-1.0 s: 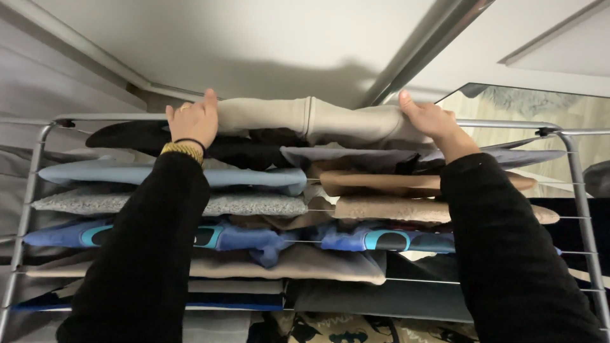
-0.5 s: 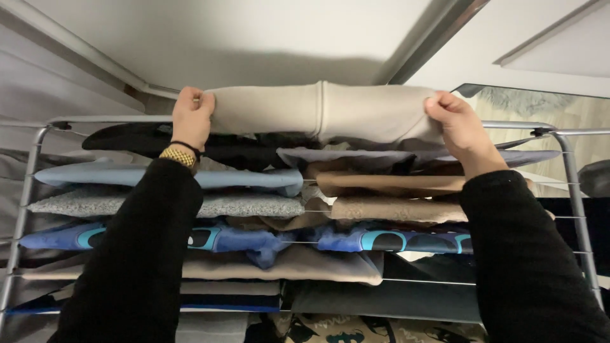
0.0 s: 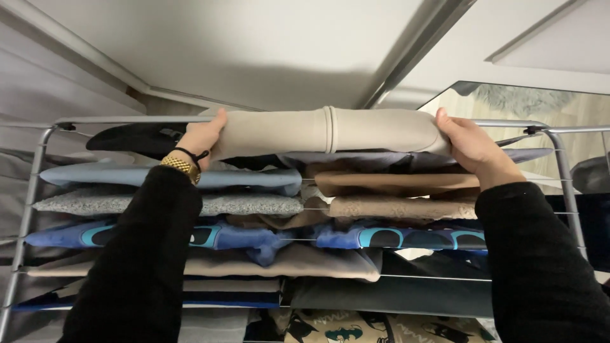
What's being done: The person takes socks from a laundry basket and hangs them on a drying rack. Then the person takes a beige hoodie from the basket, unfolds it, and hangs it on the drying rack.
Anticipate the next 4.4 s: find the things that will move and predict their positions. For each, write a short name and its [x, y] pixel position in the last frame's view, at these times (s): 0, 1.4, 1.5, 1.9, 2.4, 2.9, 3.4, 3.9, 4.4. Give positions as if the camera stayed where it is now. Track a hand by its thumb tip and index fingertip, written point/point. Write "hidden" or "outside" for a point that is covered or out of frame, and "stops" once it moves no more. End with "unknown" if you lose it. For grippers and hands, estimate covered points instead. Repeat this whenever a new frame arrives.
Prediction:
left hand: [227, 106]/[213, 128] [230, 128]/[227, 122] [230, 129]/[227, 122] [233, 137]/[223, 132] [237, 140]/[222, 124] [306, 138]/[304, 106] [317, 131]/[306, 115] [288, 130]/[279, 118] [250, 129]/[241, 116]
right hand: [436, 110]/[423, 124] [418, 131]/[426, 123] [419, 133]/[428, 124] [419, 141]/[427, 132] [422, 135]/[433, 131] [329, 140]/[335, 103] [328, 133]/[330, 112] [351, 130]/[355, 113] [379, 130]/[390, 114]

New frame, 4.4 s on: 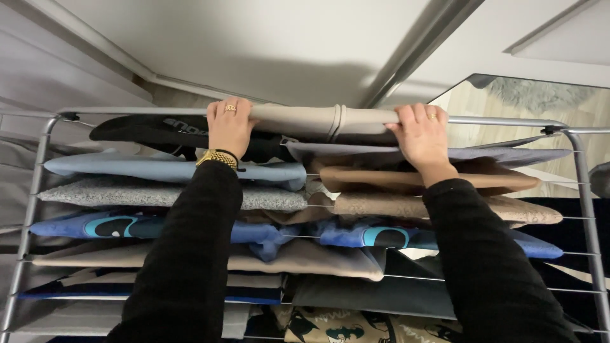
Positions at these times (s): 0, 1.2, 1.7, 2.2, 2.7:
left hand: [255, 122]/[246, 110] [222, 116]/[232, 104] [237, 129]/[228, 96] [258, 173]/[232, 138] [281, 220]/[258, 188]
right hand: [388, 127]/[400, 111] [422, 126]/[429, 113] [420, 129]/[423, 105] [432, 142]/[436, 109] [439, 176]/[441, 141]

